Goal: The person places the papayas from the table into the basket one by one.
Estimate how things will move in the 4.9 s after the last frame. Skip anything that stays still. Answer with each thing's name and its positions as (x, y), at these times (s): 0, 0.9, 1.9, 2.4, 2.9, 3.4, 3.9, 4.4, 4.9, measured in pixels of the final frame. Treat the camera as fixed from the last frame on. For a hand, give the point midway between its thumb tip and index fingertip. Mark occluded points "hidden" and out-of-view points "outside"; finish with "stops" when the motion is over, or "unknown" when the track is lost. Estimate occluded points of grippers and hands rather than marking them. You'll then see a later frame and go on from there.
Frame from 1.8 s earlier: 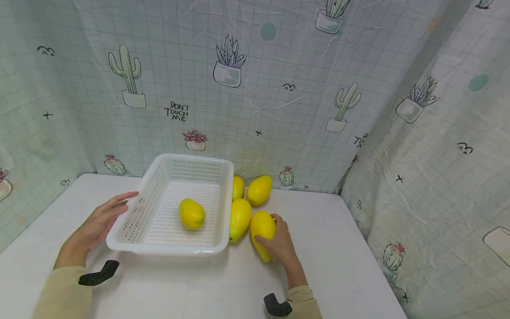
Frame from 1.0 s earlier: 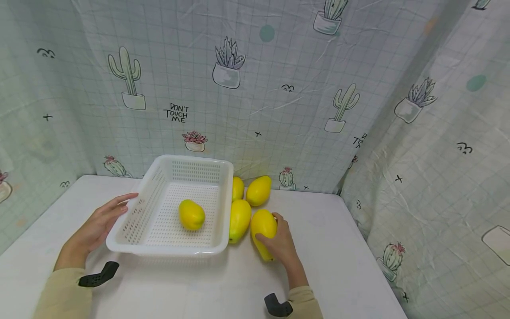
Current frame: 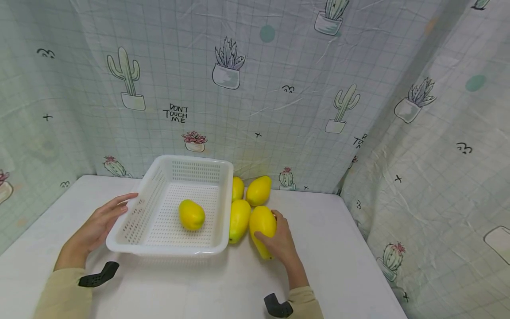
large yellow papaya: (263, 231) (259, 230) (259, 227) (258, 226) (257, 225) (257, 224) (256, 224) stops
right hand: (262, 222) (258, 221) (258, 218) (257, 217) (256, 216) (257, 215) (256, 215) stops

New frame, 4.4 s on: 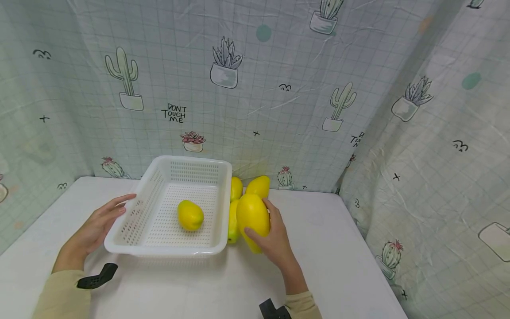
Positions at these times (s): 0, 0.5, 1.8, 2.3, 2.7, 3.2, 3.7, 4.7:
large yellow papaya: (253, 222) (251, 220) (236, 219) (233, 219) (231, 220) (230, 220) (229, 216) (223, 217)
right hand: (252, 214) (251, 213) (236, 213) (231, 212) (230, 213) (230, 213) (228, 214) (221, 218)

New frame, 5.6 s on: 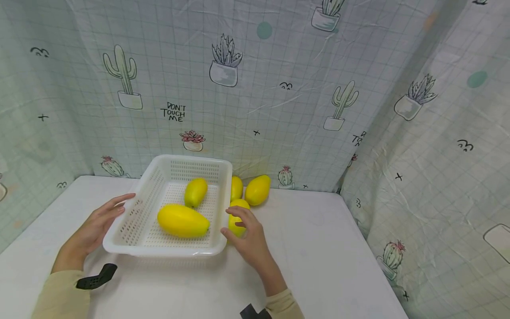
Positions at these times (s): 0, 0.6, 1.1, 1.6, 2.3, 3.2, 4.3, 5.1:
right hand: (221, 220) (226, 219) (230, 217) (232, 216) (235, 215) (238, 211) (240, 204) (238, 206)

